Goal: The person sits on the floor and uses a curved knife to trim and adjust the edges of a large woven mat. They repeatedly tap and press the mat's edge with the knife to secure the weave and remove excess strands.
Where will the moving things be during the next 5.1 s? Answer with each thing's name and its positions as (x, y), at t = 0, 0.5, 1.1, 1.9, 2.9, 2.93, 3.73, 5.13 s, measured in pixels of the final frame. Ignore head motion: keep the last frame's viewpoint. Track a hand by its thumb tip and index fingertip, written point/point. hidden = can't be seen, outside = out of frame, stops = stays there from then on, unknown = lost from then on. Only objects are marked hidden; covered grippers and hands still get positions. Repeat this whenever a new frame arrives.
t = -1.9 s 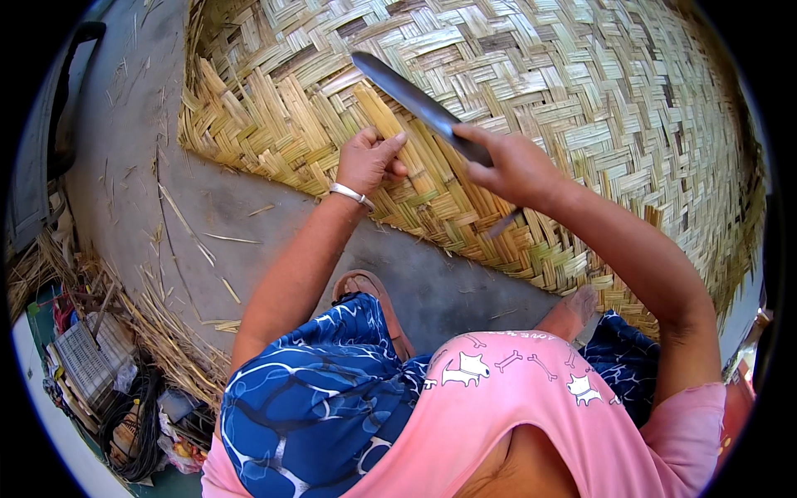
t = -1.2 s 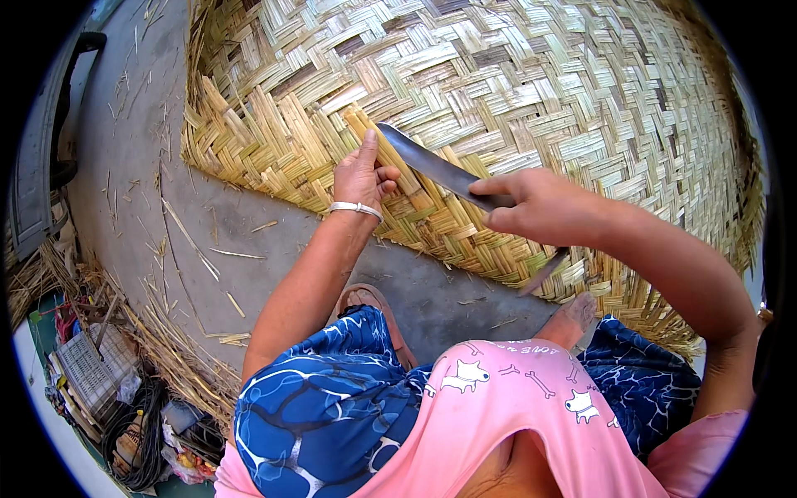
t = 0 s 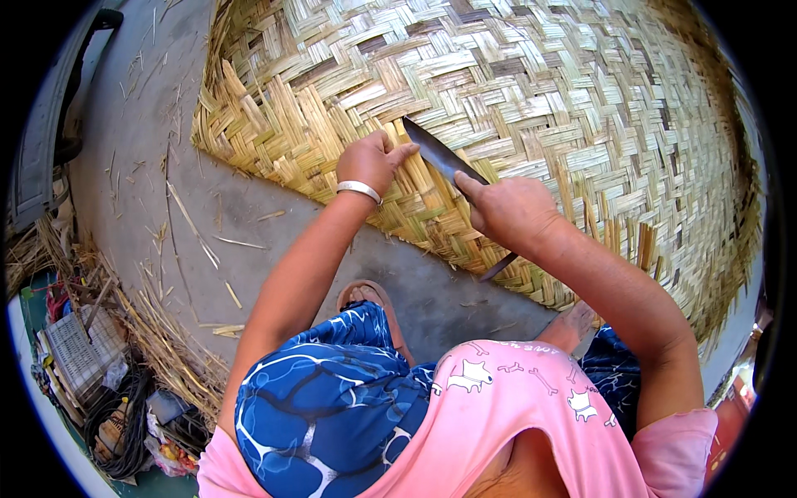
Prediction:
curved metal knife: (453, 166) (456, 160) (522, 178) (477, 155) (675, 395) (684, 379) (675, 323) (736, 366)
left hand: (414, 148)/(383, 161) (413, 136)/(385, 157) (399, 130)/(380, 151) (326, 104)/(335, 127) (609, 363)/(623, 363) (617, 367)/(631, 366) (624, 318)/(635, 309) (623, 313)/(641, 305)
right hand: (486, 207)/(468, 178) (490, 200)/(474, 171) (571, 238)/(554, 194) (519, 250)/(516, 193) (661, 387)/(667, 393) (665, 376)/(672, 382) (651, 335)/(666, 335) (721, 384)/(722, 378)

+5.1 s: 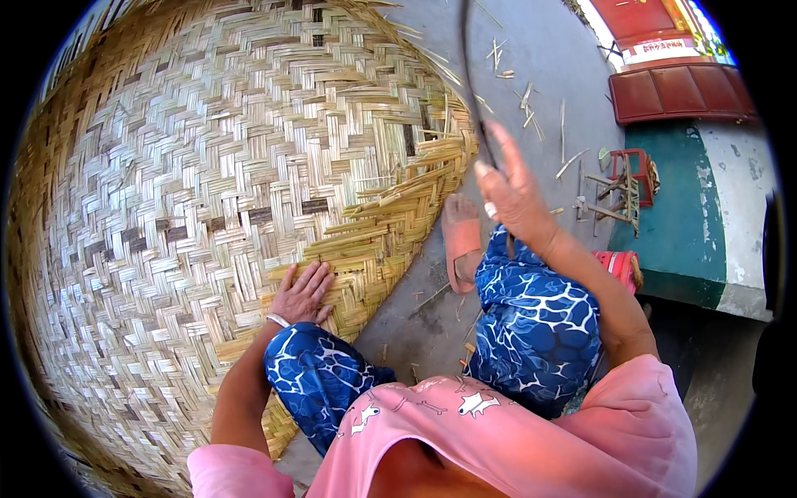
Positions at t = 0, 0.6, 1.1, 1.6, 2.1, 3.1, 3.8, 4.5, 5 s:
curved metal knife: (473, 100) (428, 137) (317, 173) (312, 201) (313, 247) (268, 398) (254, 403) (248, 398) (247, 398)
left hand: (329, 307)/(329, 273) (324, 319)/(323, 284) (328, 318)/(326, 288) (338, 297)/(335, 284) (265, 367)/(250, 368) (232, 398)/(233, 397) (229, 410)/(236, 405) (234, 411)/(243, 412) (234, 401)/(243, 403)
right hand: (479, 174)/(483, 135) (442, 161)/(431, 141) (384, 196)/(351, 174) (364, 216)/(327, 203) (397, 222)/(346, 228) (294, 386)/(277, 377) (272, 397)/(260, 387) stops

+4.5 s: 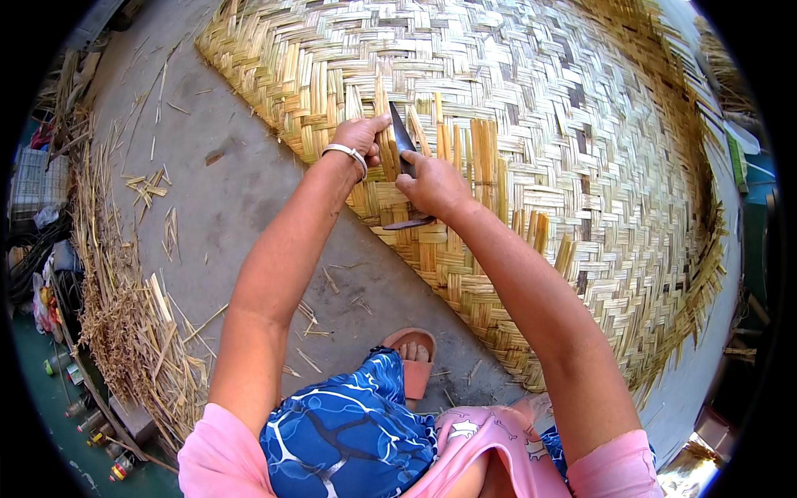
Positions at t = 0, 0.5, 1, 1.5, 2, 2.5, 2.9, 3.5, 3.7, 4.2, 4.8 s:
curved metal knife: (403, 141) (403, 140) (412, 141) (495, 222) (478, 204) (463, 179) (451, 183) (443, 183) (446, 178) (478, 198) (432, 188)
left hand: (389, 114)/(382, 125) (388, 121)/(383, 131) (401, 134)/(368, 132) (401, 128)/(386, 123) (428, 145)/(420, 148) (431, 155)/(422, 156) (421, 161)/(412, 163) (403, 145)/(402, 152) (415, 159)/(409, 162) (405, 156)/(404, 163) (398, 149)/(396, 157)
right hand: (402, 180)/(407, 159) (402, 182)/(408, 155) (413, 188)/(416, 172) (527, 301)/(519, 259) (502, 281)/(491, 238) (485, 236)/(477, 204) (476, 236)/(469, 208) (474, 225)/(463, 206) (470, 223)/(467, 198) (509, 246)/(503, 221) (451, 224)/(445, 207)

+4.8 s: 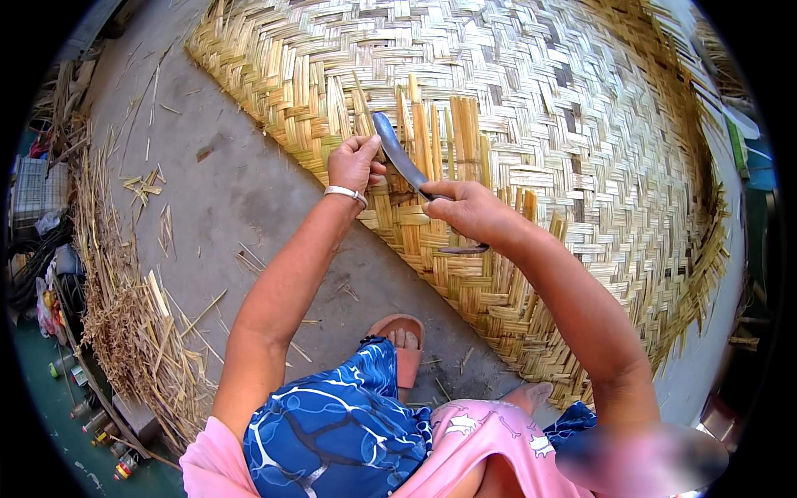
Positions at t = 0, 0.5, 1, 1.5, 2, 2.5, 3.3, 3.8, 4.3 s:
curved metal knife: (408, 171) (401, 150) (407, 168) (460, 192) (429, 174) (424, 170) (420, 161) (425, 164) (481, 211)
left hand: (377, 135)/(376, 143) (388, 134)/(383, 142) (389, 138)/(370, 141) (402, 127)/(401, 127) (388, 133)/(385, 139) (390, 123)/(387, 138) (412, 146)/(386, 157) (405, 141)/(380, 151) (408, 139)/(377, 142)
right hand: (428, 205)/(425, 189) (407, 192)/(414, 180) (427, 219)/(433, 207) (499, 267)/(486, 227) (458, 217)/(452, 196) (441, 210)/(442, 186) (425, 199)/(427, 179) (444, 208)/(445, 193) (513, 282)/(509, 240)

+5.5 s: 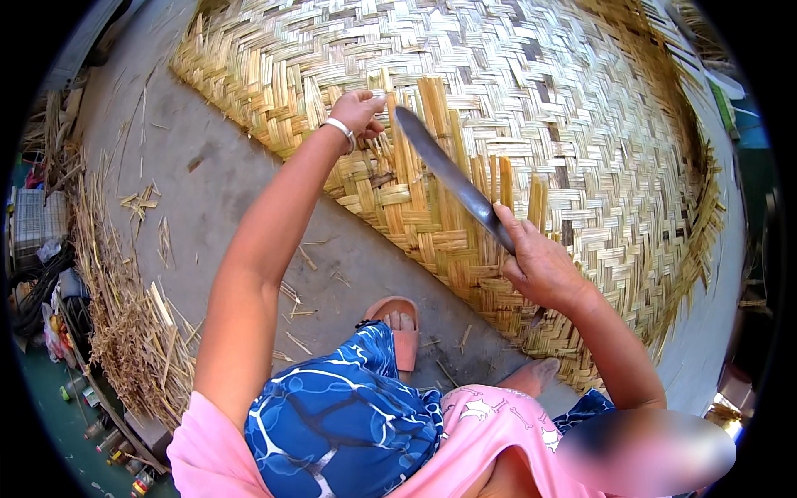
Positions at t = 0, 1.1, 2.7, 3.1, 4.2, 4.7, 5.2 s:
curved metal knife: (458, 184) (439, 149) (418, 170) (412, 167) (469, 252) (460, 239) (457, 242)
left hand: (384, 96)/(377, 97) (386, 122)/(378, 126) (393, 139)/(386, 155) (391, 143)/(385, 157) (383, 168)/(360, 165) (378, 167)/(363, 160) (383, 153)/(357, 159)
right hand: (510, 256)/(502, 206) (472, 174)/(465, 155) (429, 203)/(432, 188) (421, 202)/(428, 191) (513, 304)/(500, 268) (516, 286)/(493, 256) (509, 292)/(484, 264)

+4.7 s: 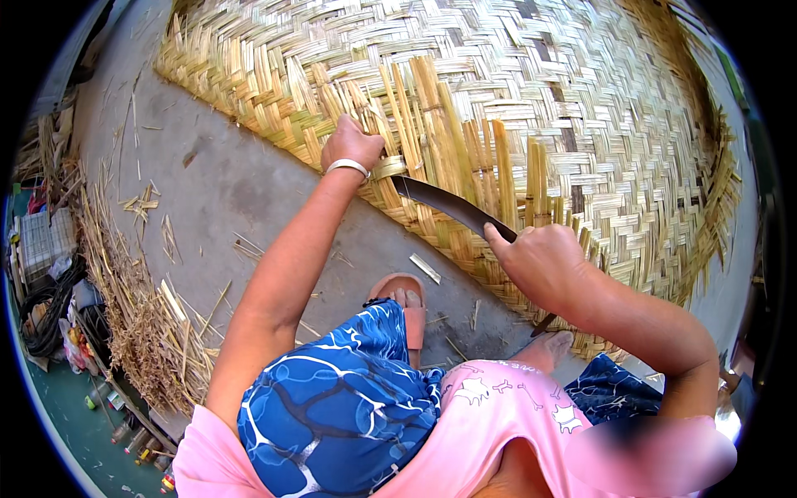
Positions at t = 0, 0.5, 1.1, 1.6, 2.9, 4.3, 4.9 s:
curved metal knife: (461, 210) (458, 214) (499, 227) (494, 224) (489, 206) (424, 145) (421, 147)
left hand: (373, 140)/(357, 134) (377, 125)/(350, 134) (395, 185)/(390, 158) (396, 185)/(379, 152) (400, 124)/(391, 106) (404, 124)/(393, 137) (408, 145)/(388, 153)
right hand: (523, 259)/(498, 227) (516, 265)/(488, 236) (550, 282)/(537, 250) (546, 283)/(532, 247) (536, 285)/(529, 233) (441, 186)/(442, 164) (445, 193)/(445, 169)

